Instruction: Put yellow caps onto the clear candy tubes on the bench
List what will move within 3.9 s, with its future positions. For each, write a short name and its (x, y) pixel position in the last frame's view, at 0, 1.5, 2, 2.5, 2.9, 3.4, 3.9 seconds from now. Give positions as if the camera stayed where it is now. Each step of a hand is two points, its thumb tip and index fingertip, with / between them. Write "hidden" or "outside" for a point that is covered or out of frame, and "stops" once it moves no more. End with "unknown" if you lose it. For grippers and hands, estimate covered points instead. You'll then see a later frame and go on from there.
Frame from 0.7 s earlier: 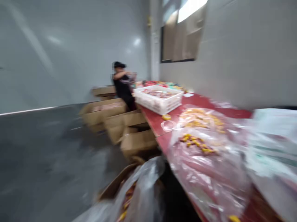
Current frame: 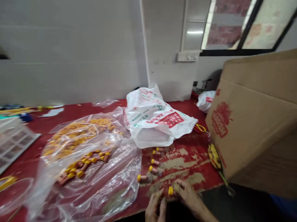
clear candy tube with yellow cap: (173, 191) (190, 175) (185, 175) (181, 174) (143, 199) (143, 207) (147, 206)
right hand: (172, 183)/(173, 193) (188, 168)/(191, 177) (184, 174)/(181, 171) (179, 169)/(181, 175) (151, 205)/(147, 196) (157, 173)/(155, 171) (183, 172)/(187, 175)

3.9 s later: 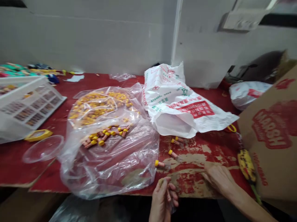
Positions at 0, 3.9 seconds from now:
clear candy tube with yellow cap: (168, 197) (191, 197)
clear candy tube with yellow cap: (175, 156) (205, 198)
left hand: (168, 178)/(169, 178) (196, 191)/(195, 180)
right hand: (204, 170)/(208, 174) (199, 197)/(197, 195)

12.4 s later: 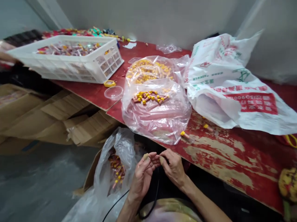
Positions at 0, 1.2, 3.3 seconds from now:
clear plastic bag of yellow caps: (155, 99) (154, 101) (149, 113)
left hand: (151, 157)/(155, 153) (149, 123)/(152, 120) (105, 198)/(107, 196)
right hand: (162, 156)/(160, 159) (179, 116)/(180, 117) (113, 201)/(116, 197)

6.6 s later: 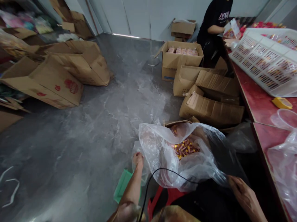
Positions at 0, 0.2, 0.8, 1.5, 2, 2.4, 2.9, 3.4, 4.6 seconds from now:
large clear plastic bag of capped tubes: (179, 154) (178, 155) (178, 160) (189, 155) (185, 155) (188, 156) (189, 155) (190, 155) (186, 154)
right hand: (228, 181)/(225, 179) (229, 181)/(226, 179) (196, 167)/(192, 161) (189, 167)/(185, 165) (197, 165)/(193, 161) stops

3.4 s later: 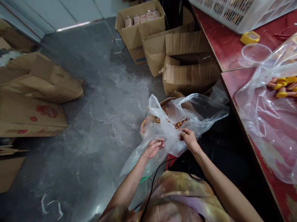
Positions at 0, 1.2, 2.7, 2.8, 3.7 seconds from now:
left hand: (162, 143)/(164, 141) (154, 137)/(155, 139) (150, 137)/(160, 134) (150, 137)/(160, 135) (149, 142)/(152, 139)
right hand: (181, 134)/(179, 132) (181, 135)/(178, 132) (159, 148)/(155, 138) (160, 149)/(154, 139) (172, 135)/(170, 137)

